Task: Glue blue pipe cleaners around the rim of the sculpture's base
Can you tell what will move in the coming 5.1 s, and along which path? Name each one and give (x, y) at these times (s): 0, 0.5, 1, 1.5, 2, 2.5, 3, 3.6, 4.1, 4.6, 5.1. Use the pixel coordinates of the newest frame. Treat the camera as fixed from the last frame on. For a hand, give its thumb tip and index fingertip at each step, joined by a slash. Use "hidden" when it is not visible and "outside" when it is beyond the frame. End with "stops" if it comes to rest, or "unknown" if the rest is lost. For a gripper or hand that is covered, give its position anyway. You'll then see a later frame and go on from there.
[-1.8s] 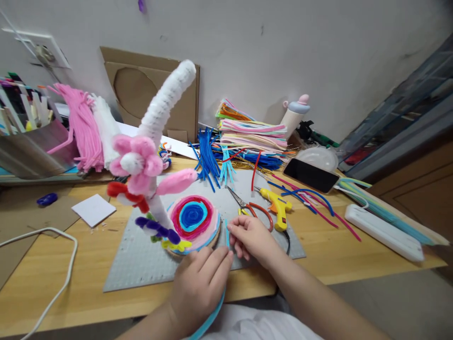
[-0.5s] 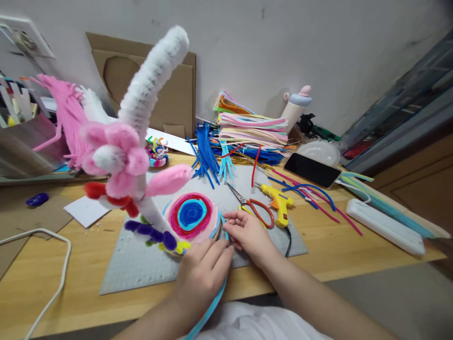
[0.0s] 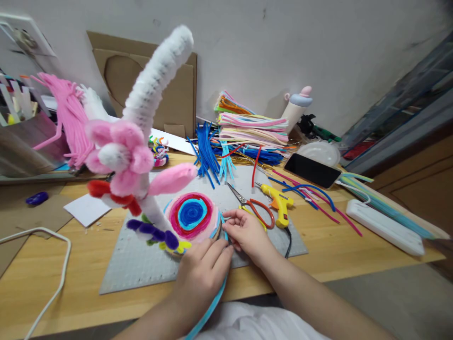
light blue pipe cleaner: (218, 297) (216, 297) (211, 298) (193, 294) (193, 297) (170, 292) (166, 266) (167, 264) (168, 261) (167, 260) (172, 253)
left hand: (230, 253)/(234, 248) (225, 254)/(230, 250) (216, 260)/(224, 253) (197, 276)/(205, 268) (198, 282)/(206, 275) (179, 288)/(184, 284) (171, 264)/(171, 265) (171, 263)/(172, 262) (171, 260)/(172, 260) (168, 257)/(168, 263) (170, 252)/(160, 245)
right hand: (222, 225)/(224, 218) (226, 222)/(221, 220) (224, 224)/(219, 222) (223, 227)/(219, 223) (220, 228)/(218, 224) (221, 228)/(219, 224) (221, 229)/(219, 225) (217, 234)/(219, 227) (211, 241)/(218, 229) stops

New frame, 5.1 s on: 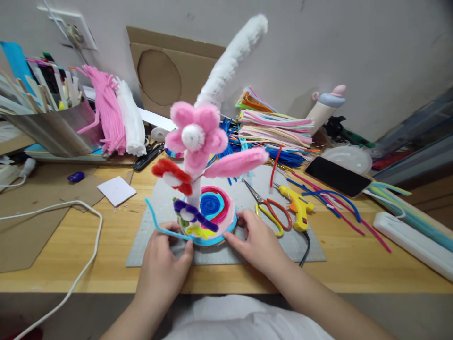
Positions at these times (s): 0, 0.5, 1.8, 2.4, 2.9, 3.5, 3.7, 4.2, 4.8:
left hand: (188, 238)/(179, 230) (185, 239)/(153, 229) (206, 261)/(216, 243) (206, 260)/(217, 244) (205, 260)/(216, 244) (204, 261)/(216, 243) (198, 263)/(209, 249) (197, 268)/(207, 258) (203, 264)/(211, 249)
right hand: (227, 233)/(235, 223) (227, 233)/(235, 223) (251, 218)/(245, 211) (251, 232)/(249, 223) (250, 232)/(243, 219) (233, 253)/(216, 242) (227, 254)/(210, 242) (217, 263)/(203, 243) (236, 256)/(220, 248)

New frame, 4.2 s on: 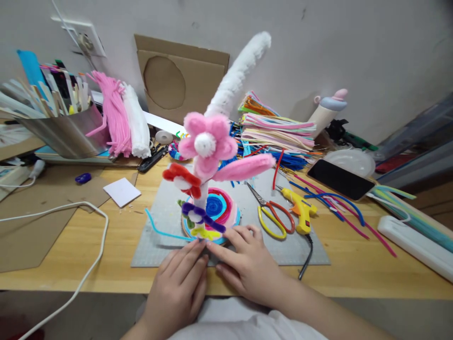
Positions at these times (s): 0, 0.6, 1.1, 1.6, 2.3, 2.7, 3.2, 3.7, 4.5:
left hand: (201, 269)/(211, 259) (207, 265)/(215, 250) (212, 264)/(220, 245) (213, 265)/(219, 246) (208, 263)/(219, 247) stops
right hand: (220, 264)/(207, 245) (240, 258)/(224, 249) (251, 227)/(235, 221) (240, 234)/(229, 226) (244, 250)/(230, 243) (239, 254)/(224, 245) (237, 268)/(216, 252) (236, 272)/(216, 258) (249, 240)/(238, 224)

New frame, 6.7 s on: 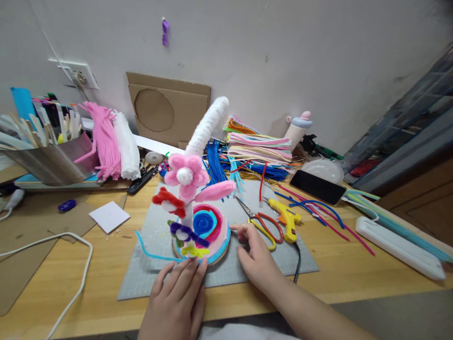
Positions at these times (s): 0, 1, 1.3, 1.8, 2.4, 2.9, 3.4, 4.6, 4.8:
left hand: (205, 285)/(211, 265) (200, 282)/(211, 263) (200, 282)/(210, 263) (200, 285)/(210, 264) (201, 284)/(210, 264) (202, 284)/(211, 265) (202, 284)/(211, 264) (180, 297)/(196, 283) (158, 278)/(166, 262)
right hand: (243, 249)/(233, 231) (241, 249)/(230, 230) (239, 245)/(228, 232) (243, 249)/(225, 239) (241, 252)/(223, 245) (240, 253)/(222, 245) (248, 256)/(239, 237) (238, 269)/(223, 262) (240, 293)/(229, 283)

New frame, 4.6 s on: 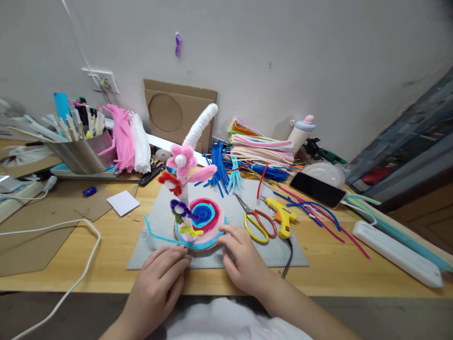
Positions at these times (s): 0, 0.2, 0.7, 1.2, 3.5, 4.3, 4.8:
light blue pipe cleaner: (188, 245) (226, 211) stops
yellow hot glue gun: (283, 214) (283, 214) (283, 214) (283, 214) (283, 214) (354, 234) (251, 213)
left hand: (177, 271)/(191, 261) (160, 252)/(167, 240) (184, 210)/(187, 200) (174, 238)/(176, 222) (172, 230)/(166, 214) (174, 232)/(166, 215) (188, 249)/(198, 234)
right hand: (229, 254)/(216, 246) (229, 273)/(219, 263) (239, 244)/(229, 223) unknown

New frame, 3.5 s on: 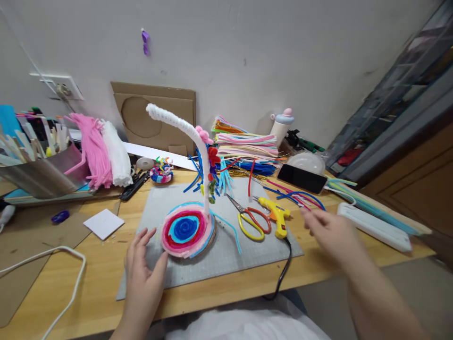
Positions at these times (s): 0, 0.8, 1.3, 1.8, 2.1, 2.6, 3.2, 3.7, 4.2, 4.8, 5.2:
yellow hot glue gun: (277, 213) (341, 221) (245, 213) (238, 214) (239, 215) (239, 218) (239, 220) (241, 231) (239, 242) (240, 244) (238, 249)
left hand: (164, 247)/(156, 230) (166, 248)/(156, 231) (185, 264)/(194, 246) (191, 267)/(202, 244) (191, 267)/(202, 244) (191, 267)/(202, 245) (189, 267)/(197, 246) (173, 253)/(179, 242) stops
right hand: (294, 215)/(301, 227) (332, 212)/(310, 219) (240, 223)/(236, 217) (233, 220)/(229, 219) (233, 222)/(229, 222) unknown

